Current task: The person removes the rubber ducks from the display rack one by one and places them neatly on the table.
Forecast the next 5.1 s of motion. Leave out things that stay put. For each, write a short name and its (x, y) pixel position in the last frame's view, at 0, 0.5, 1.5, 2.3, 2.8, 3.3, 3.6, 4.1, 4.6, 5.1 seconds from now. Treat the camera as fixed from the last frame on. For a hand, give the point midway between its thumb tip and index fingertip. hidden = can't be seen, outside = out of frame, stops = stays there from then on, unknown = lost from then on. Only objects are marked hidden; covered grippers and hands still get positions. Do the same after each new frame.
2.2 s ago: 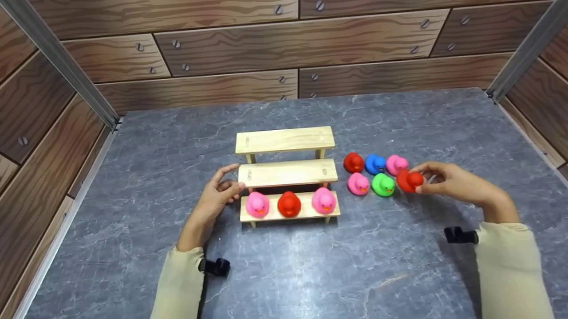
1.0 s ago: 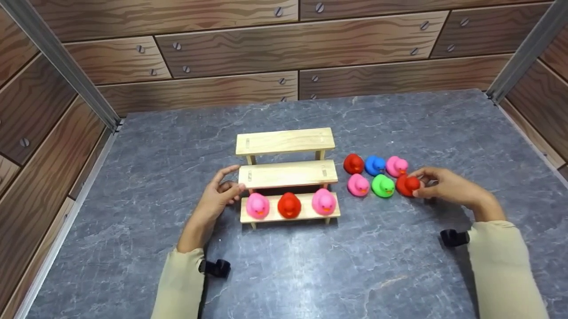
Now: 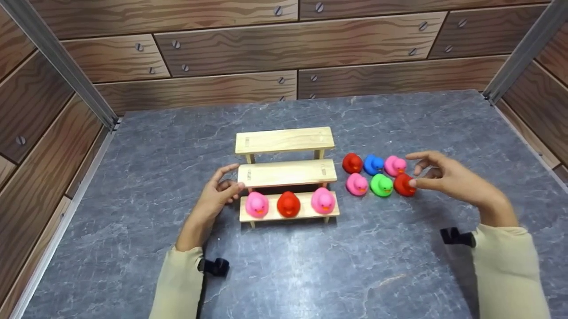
pink rubber duck: (323, 201) (323, 201) (323, 201) (323, 201) (323, 201) (323, 201) (323, 201) (332, 196) (351, 192) (360, 201)
right hand: (411, 175) (379, 185) (349, 187) (332, 202) (331, 205) (331, 206) (332, 208) (341, 202) (360, 200) (369, 208)

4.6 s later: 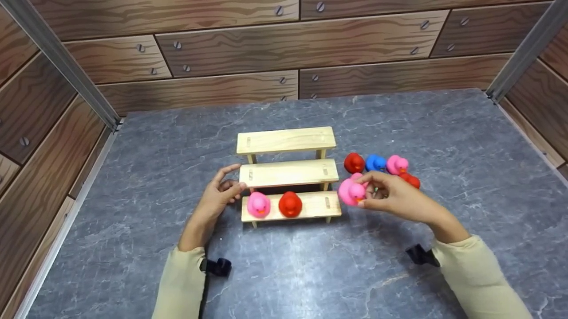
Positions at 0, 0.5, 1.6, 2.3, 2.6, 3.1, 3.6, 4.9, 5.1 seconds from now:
pink rubber duck: (352, 191) (361, 201) (368, 208) stops
right hand: (362, 200) (371, 208) (380, 215) (378, 214) (377, 213) (378, 211) (372, 207) (341, 211) (338, 210)

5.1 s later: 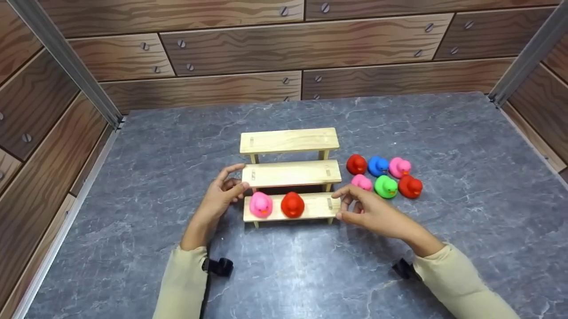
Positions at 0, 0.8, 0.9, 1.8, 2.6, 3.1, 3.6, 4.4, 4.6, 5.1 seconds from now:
red rubber duck: (292, 205) (292, 205) (292, 205) (290, 206) (294, 207) (313, 207) (338, 199) (381, 196) (388, 198) (395, 205)
right hand: (340, 211) (316, 209) (313, 208) (295, 211) (300, 212) (319, 213) (343, 207) (386, 204) (393, 206) (400, 214)

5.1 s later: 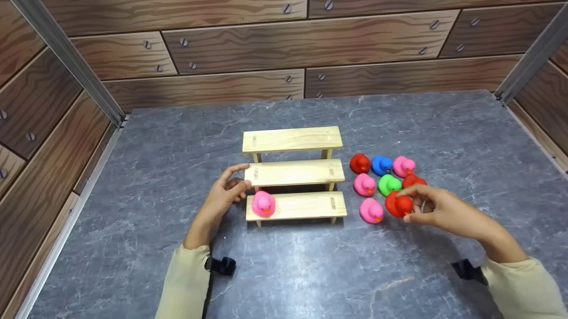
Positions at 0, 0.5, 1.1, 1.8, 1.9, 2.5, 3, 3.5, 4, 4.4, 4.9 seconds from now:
right hand: (404, 213) (405, 217) (407, 218) (405, 218) (405, 217) (406, 218) (409, 213) (402, 215) (373, 220) (349, 212) (311, 217)

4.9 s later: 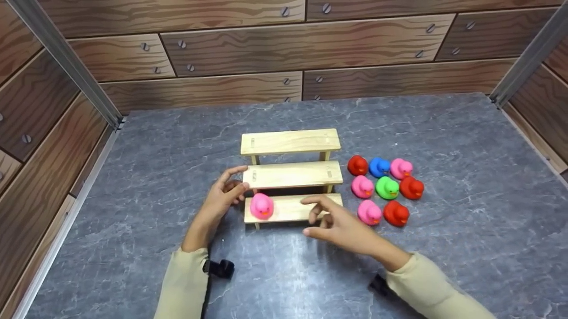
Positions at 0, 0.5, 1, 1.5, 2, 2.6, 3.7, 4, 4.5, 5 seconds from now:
pink rubber duck: (262, 206) (262, 206) (262, 206) (262, 206) (262, 207) (262, 207) (299, 204) (320, 200) (357, 195) (398, 191)
right hand: (310, 219) (285, 214) (274, 214) (269, 211) (270, 212) (271, 212) (309, 212) (329, 208) (365, 203) (403, 199)

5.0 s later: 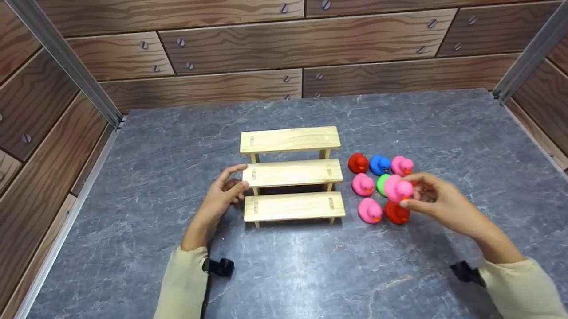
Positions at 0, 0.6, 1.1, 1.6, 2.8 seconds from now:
pink rubber duck: (399, 189) (420, 191) (428, 197) (429, 205) (426, 209)
right hand: (404, 197) (428, 198) (435, 204) (436, 212) (431, 216)

